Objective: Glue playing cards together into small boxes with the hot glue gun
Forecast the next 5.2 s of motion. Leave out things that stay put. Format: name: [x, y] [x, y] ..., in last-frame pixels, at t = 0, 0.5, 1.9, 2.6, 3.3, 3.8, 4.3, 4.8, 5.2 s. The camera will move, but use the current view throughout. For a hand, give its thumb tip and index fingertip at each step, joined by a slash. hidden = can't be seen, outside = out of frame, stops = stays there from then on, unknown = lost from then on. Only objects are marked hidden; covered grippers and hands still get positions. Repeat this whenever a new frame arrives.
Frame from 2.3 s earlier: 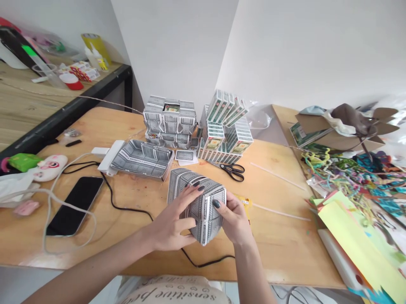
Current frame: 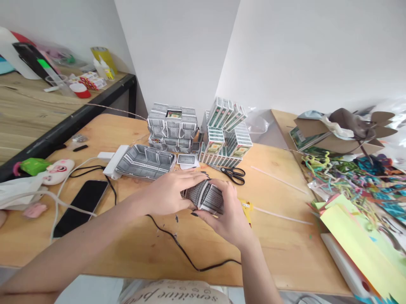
gray patterned playing-card box: [204, 196] [203, 195] [203, 196] [207, 191] [210, 193] [209, 191] [206, 191] [204, 187] [198, 207]
left hand: [196, 202]/[210, 179] [195, 200]/[211, 178] [198, 204]/[211, 179] [202, 206]/[214, 175] [207, 205]/[218, 180] [206, 203]/[218, 176] [202, 200]/[213, 176] [195, 201]/[203, 169] [189, 199]/[191, 178]
right hand: [198, 211]/[209, 183] [204, 209]/[205, 188] [204, 211]/[206, 188] [210, 209]/[204, 199] [218, 207]/[207, 205] [218, 203]/[208, 202] [216, 203]/[207, 203] [220, 203]/[213, 196] [225, 194]/[222, 184]

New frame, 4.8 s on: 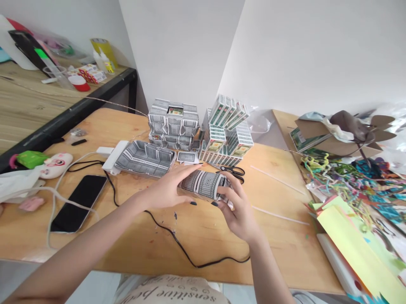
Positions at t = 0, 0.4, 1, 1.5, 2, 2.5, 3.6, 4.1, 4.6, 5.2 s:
gray patterned playing-card box: [204, 185] [198, 205] [192, 206] [191, 206] [189, 205] [187, 203] [192, 208] [190, 205] [187, 207] [187, 210]
yellow hot glue gun: [247, 207] [247, 207] [247, 207] [247, 207] [247, 207] [247, 207] [247, 207] [240, 205] [241, 203] [239, 181]
left hand: [195, 198]/[204, 167] [190, 196]/[192, 176] [176, 192]/[175, 174] [177, 191]/[177, 179] [174, 191]/[178, 182] [198, 181]/[207, 173] [197, 177]/[206, 169] [196, 177]/[200, 167] [191, 178]/[194, 167] [195, 182]/[194, 171]
right hand: [220, 201]/[214, 194] [225, 192]/[222, 182] [223, 185]/[222, 183] [221, 186]/[222, 186] [214, 185]/[217, 184] [204, 188]/[217, 170] [219, 189]/[223, 173] [237, 209]/[247, 213] [240, 208]/[246, 209] [233, 189]/[243, 190]

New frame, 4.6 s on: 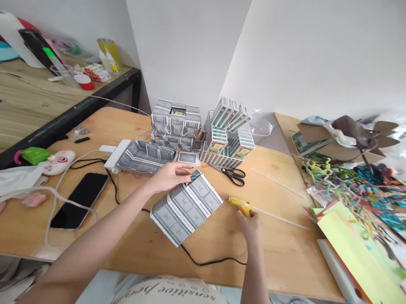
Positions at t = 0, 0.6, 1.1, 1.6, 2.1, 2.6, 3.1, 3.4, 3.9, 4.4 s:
yellow hot glue gun: [241, 205] [240, 184] [231, 177] [230, 175] [228, 176] [233, 181] [225, 201] stops
left hand: [192, 179]/[195, 168] [195, 183]/[195, 173] [199, 183]/[201, 177] [199, 183]/[202, 175] stops
right hand: [240, 210]/[246, 212] [233, 191]/[244, 193] [232, 186]/[239, 185] [238, 185]/[238, 180] [239, 189]/[236, 182] [242, 192]/[242, 188] [230, 200]/[230, 199] [229, 200]/[226, 195] stops

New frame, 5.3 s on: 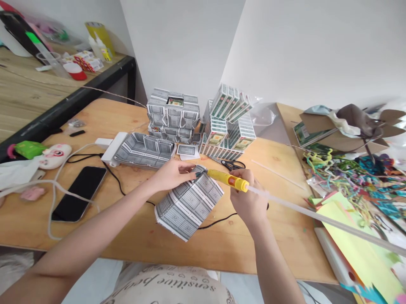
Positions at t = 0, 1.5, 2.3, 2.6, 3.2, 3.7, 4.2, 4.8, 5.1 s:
gray patterned playing-card box: [190, 203] [189, 204] [205, 199] [213, 186] [228, 161] [225, 165] [217, 162] [205, 174] [204, 174]
yellow hot glue gun: [231, 181] hidden [228, 191] stops
left hand: [199, 176]/[203, 167] [197, 176]/[196, 164] [198, 180]/[199, 164] [198, 179]/[201, 159] [200, 174]/[202, 149] [196, 175]/[199, 154] [193, 178]/[194, 154] [192, 162]/[188, 145] [194, 156]/[190, 142]

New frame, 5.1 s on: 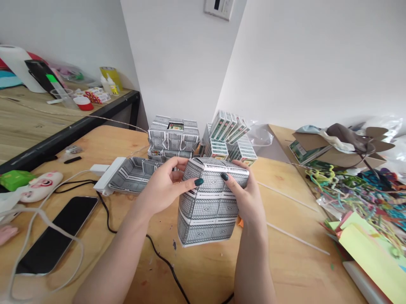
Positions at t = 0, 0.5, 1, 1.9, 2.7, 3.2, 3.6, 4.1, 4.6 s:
gray patterned playing-card box: [211, 201] [218, 200] [216, 201] [222, 197] [221, 192] [225, 187] [226, 184] [214, 189] [208, 192]
left hand: [198, 181]/[193, 166] [204, 185]/[200, 166] [203, 184]/[197, 166] [203, 190]/[205, 167] [201, 190]/[203, 166] [202, 197]/[206, 168] [201, 197]/[205, 167] [197, 200]/[202, 171] [201, 203]/[208, 176]
right hand: [227, 177]/[235, 162] [233, 176]/[242, 162] [231, 176]/[239, 164] [231, 186]/[241, 165] [229, 189]/[238, 164] [234, 194]/[241, 166] [233, 195]/[242, 166] [219, 199]/[227, 175] [211, 205]/[213, 179]

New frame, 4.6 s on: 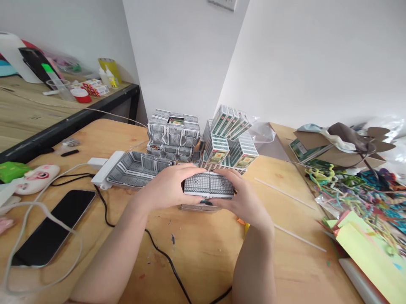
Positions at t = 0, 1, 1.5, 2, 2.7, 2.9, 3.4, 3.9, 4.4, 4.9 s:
gray patterned playing-card box: [208, 187] [204, 218] [207, 202] [209, 184] [209, 185] [208, 192] [208, 189] [208, 197] [211, 202] [216, 205]
six of diamonds playing card: hidden [187, 169] [190, 170] [197, 169] [215, 167] [220, 170] [228, 167] [224, 169] [224, 176] [228, 181]
left hand: [201, 198]/[209, 171] [192, 236]/[189, 229] [186, 170]/[190, 168] unknown
right hand: [211, 200]/[213, 174] [215, 243]/[212, 217] [218, 216]/[212, 192] [219, 194]/[217, 170] [212, 187]/[217, 165] [218, 173]/[223, 163] [232, 165]/[233, 168] [227, 168]/[230, 163] [229, 175]/[229, 167] [236, 179]/[232, 176]

